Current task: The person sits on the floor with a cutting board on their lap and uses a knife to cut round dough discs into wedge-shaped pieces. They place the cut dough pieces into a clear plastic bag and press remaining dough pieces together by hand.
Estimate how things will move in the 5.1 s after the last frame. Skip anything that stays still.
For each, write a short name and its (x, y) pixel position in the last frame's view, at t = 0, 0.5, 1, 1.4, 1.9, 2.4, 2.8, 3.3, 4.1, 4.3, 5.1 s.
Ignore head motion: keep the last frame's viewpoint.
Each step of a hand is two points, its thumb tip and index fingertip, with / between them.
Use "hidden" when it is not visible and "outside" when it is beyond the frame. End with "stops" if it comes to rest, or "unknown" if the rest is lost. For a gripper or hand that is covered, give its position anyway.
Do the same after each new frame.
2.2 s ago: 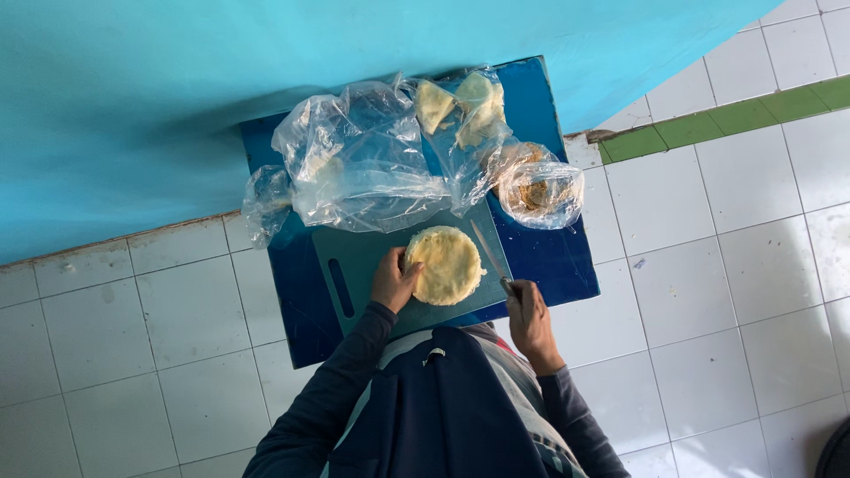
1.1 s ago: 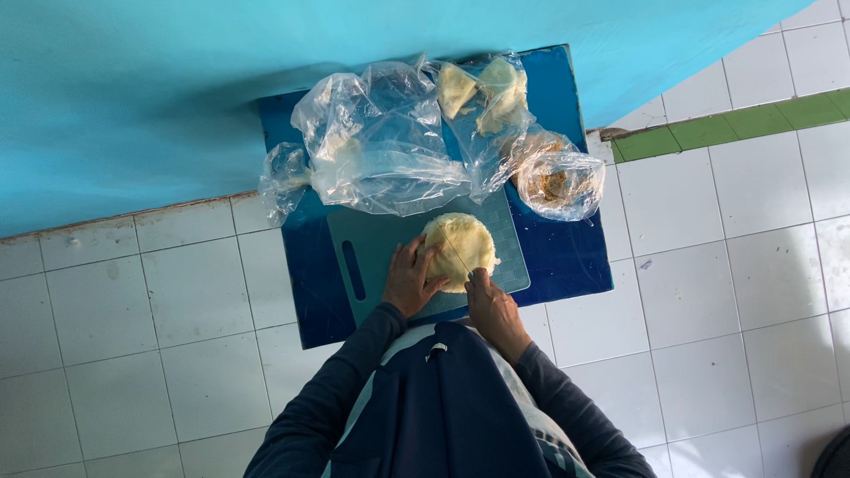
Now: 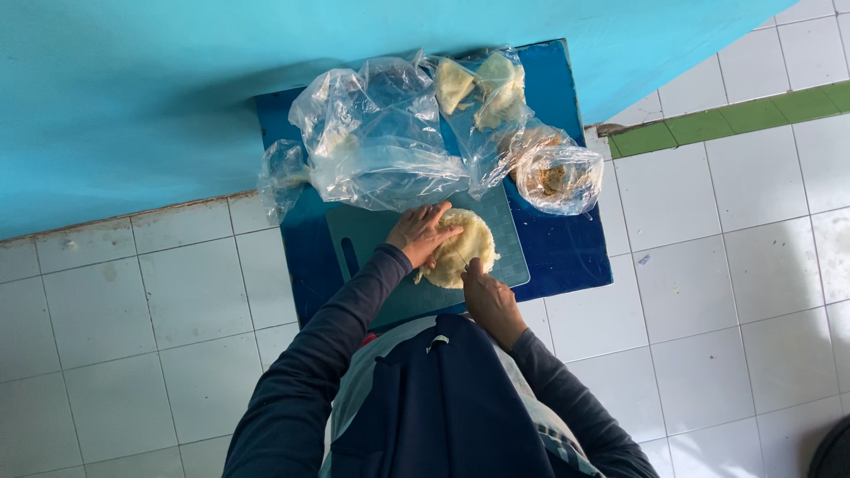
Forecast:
kitchen knife: (458, 255) (457, 252) (460, 259) (457, 257) (457, 257) (457, 259) (456, 261) (458, 265) (464, 265) (464, 270) (462, 273)
left hand: (431, 266)/(463, 226) (427, 272)/(458, 231) (432, 279)/(461, 238) (431, 271)/(456, 232) (430, 251)/(456, 232) (422, 262)/(448, 234) (420, 258)/(449, 232) (417, 253)/(448, 230) (429, 244)/(453, 221) (428, 243)/(454, 220) (429, 234)/(448, 215)

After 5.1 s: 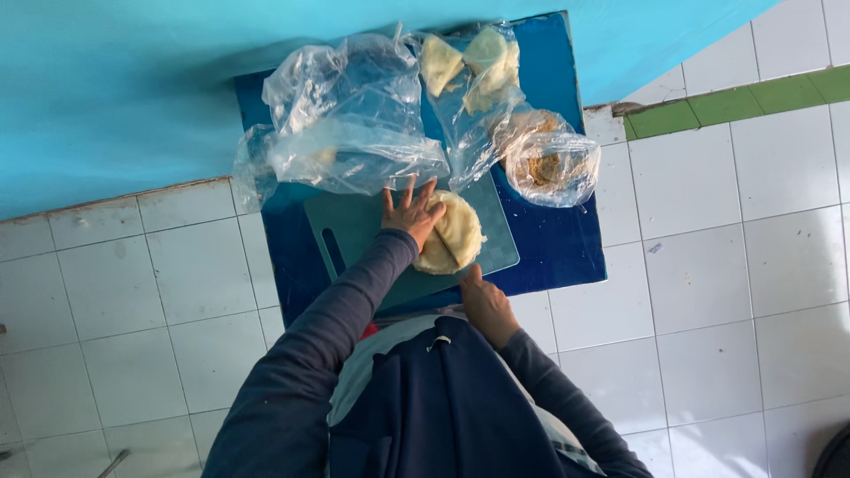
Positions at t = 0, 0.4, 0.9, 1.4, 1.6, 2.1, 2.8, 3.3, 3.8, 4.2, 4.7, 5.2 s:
kitchen knife: (457, 262) (464, 261) (470, 261) (475, 268) (480, 279) (503, 273) (454, 240) (454, 241) (467, 261) (476, 270) (473, 246) (475, 249)
left hand: (424, 221)/(444, 202) (428, 220)/(449, 198) (425, 222)/(453, 192) (430, 228)/(454, 195) (428, 236)/(452, 194) (433, 233)/(432, 203) (426, 240)/(449, 191) (425, 235)/(452, 203) (427, 232)/(453, 199) (429, 240)/(451, 197) (438, 236)/(418, 214) (433, 237)/(412, 217)
right hand: (460, 281)/(473, 278) (468, 281)/(482, 281) (476, 284)/(488, 282) (478, 291)/(492, 289) (489, 308)/(503, 308) (510, 306)/(521, 303) (458, 258)/(469, 251) (457, 261)/(467, 260) (476, 288)/(486, 286) (489, 308)/(499, 305) (481, 275)/(491, 271) (483, 277)/(492, 274)

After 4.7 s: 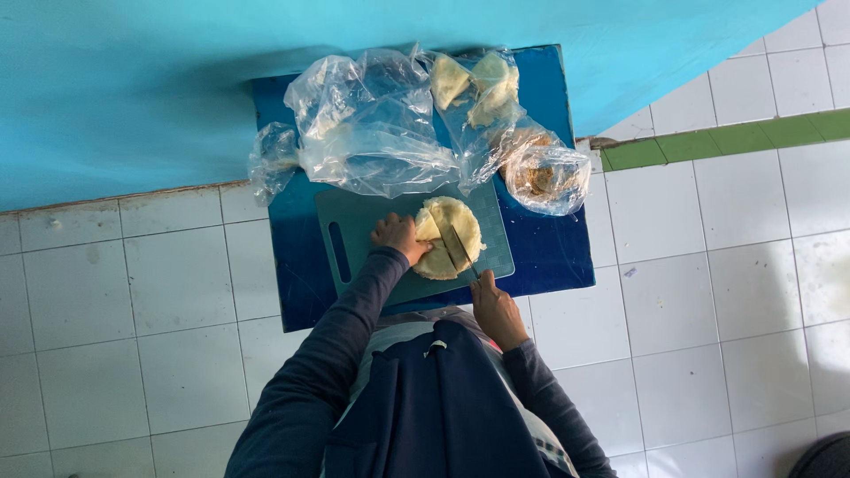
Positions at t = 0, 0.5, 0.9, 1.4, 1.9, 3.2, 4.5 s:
kitchen knife: (465, 256) (468, 258) (454, 268) (478, 283) (505, 271) (493, 260) (454, 252)
stack of dough discs: (441, 242) (424, 251) (420, 250) (372, 244) (362, 233) stops
dough wedge: hidden (447, 218) (447, 218) (447, 218) (456, 223) (462, 224) (465, 231)
dough wedge: hidden (462, 250) (462, 250) (462, 250) (458, 252) (432, 244) (435, 254)
left hand: (430, 247)/(411, 226) (425, 247)/(405, 227) (421, 244)/(406, 227) (372, 242)/(354, 218) (446, 223)/(460, 196) (439, 235)/(422, 225) (430, 234)/(458, 224)
right hand: (472, 284)/(482, 280) (475, 284)/(483, 283) (457, 293)/(468, 291) (488, 310)/(496, 308) (510, 303)/(515, 301) (493, 280)/(501, 273) (458, 276)/(470, 276)

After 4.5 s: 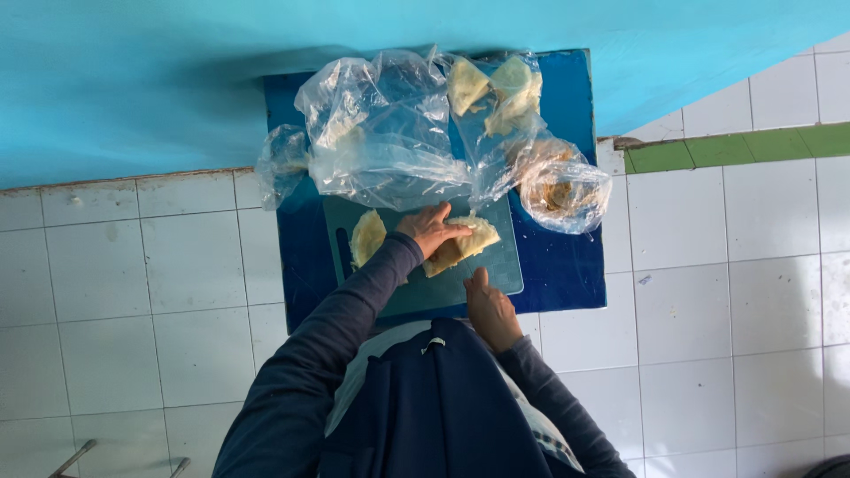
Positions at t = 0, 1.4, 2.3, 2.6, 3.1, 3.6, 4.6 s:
dough wedge: (444, 258) (453, 252) (438, 251) (435, 249) (437, 243) (436, 241) (443, 244)
left hand: (440, 236)/(470, 228) (443, 250)/(471, 225) (425, 241)/(458, 216) (425, 236)/(456, 216) (424, 243)/(457, 212) (422, 243)/(457, 205) (429, 226)/(463, 206)

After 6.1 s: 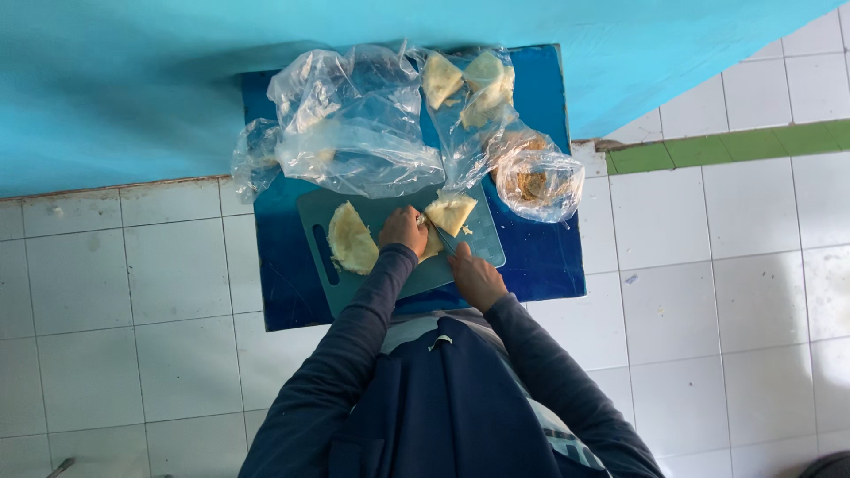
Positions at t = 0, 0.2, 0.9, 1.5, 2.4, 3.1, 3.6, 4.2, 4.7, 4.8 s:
kitchen knife: (446, 240) (453, 250) (463, 265) (450, 262) (484, 256) (520, 234) (513, 233) hidden hidden hidden
dough wedge: (452, 214) (452, 214) (452, 214) (452, 214) (453, 217) (456, 216) (459, 227) (490, 205) (466, 124) (468, 110)
dough wedge: (430, 243) (429, 241) (422, 253) (419, 260) (445, 232) (454, 225) (458, 243) (488, 213) (464, 133) (466, 119)
left hand: (423, 222)/(417, 213) (425, 221)/(417, 212) (425, 245)/(408, 230) (417, 249)/(408, 240) (443, 213)/(436, 204) (463, 226)/(438, 203) (458, 230)/(447, 213) (465, 184)/(455, 152) (463, 185)/(458, 182) (466, 188)/(462, 183)
right hand: (449, 259)/(463, 258) (458, 267)/(471, 268) (470, 285)/(483, 285) (447, 276)/(461, 277) (491, 279)/(496, 279) (523, 256)/(530, 238) (513, 249)/(532, 221) (492, 202)/(494, 191) (475, 107)/(462, 103) (462, 104)/(446, 94)

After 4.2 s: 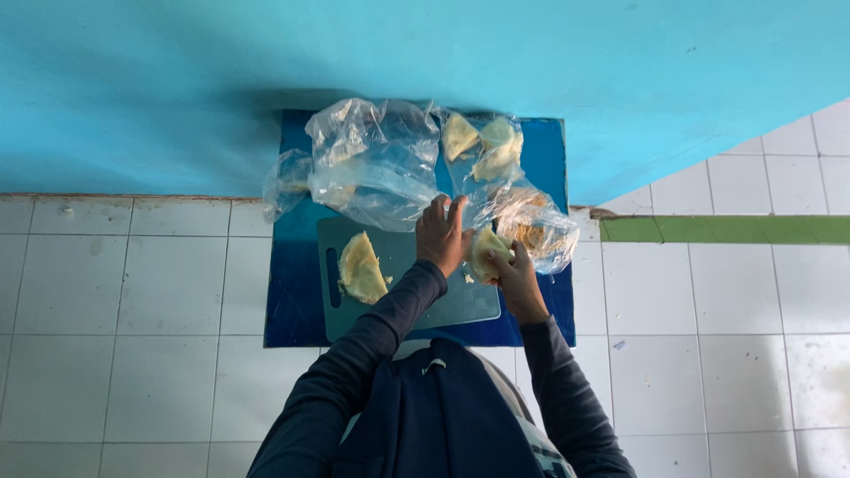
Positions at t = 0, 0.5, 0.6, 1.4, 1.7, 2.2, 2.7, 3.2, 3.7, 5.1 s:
kitchen knife: hidden hidden hidden hidden hidden (516, 288) (516, 288) (516, 288) (516, 288) (424, 293)
stack of dough discs: (361, 270) (361, 270) (361, 270) (361, 270) (365, 268) (372, 270) (376, 277) (406, 269) (425, 270) (421, 273)
dough wedge: (490, 252) (476, 178) (479, 166) (480, 146) stops
dough wedge: (487, 259) (472, 184) (475, 172) (478, 150) stops
left hand: (469, 231)/(462, 201) (466, 232)/(461, 228) (468, 235)/(465, 230) (459, 250)/(454, 233) (367, 265)/(354, 250) (379, 272)/(346, 254) (381, 266)/(367, 248) (413, 271)/(405, 261) (421, 266)/(413, 252) (399, 287)/(434, 248)
right hand: (491, 251)/(494, 241) (484, 164)/(472, 159) (473, 160)/(459, 150) (486, 134)/(496, 127) (487, 210)/(485, 204) (433, 288)/(432, 273) (376, 260)/(352, 229) (421, 269)/(426, 259) (478, 276)/(488, 259) (431, 314)/(438, 311)

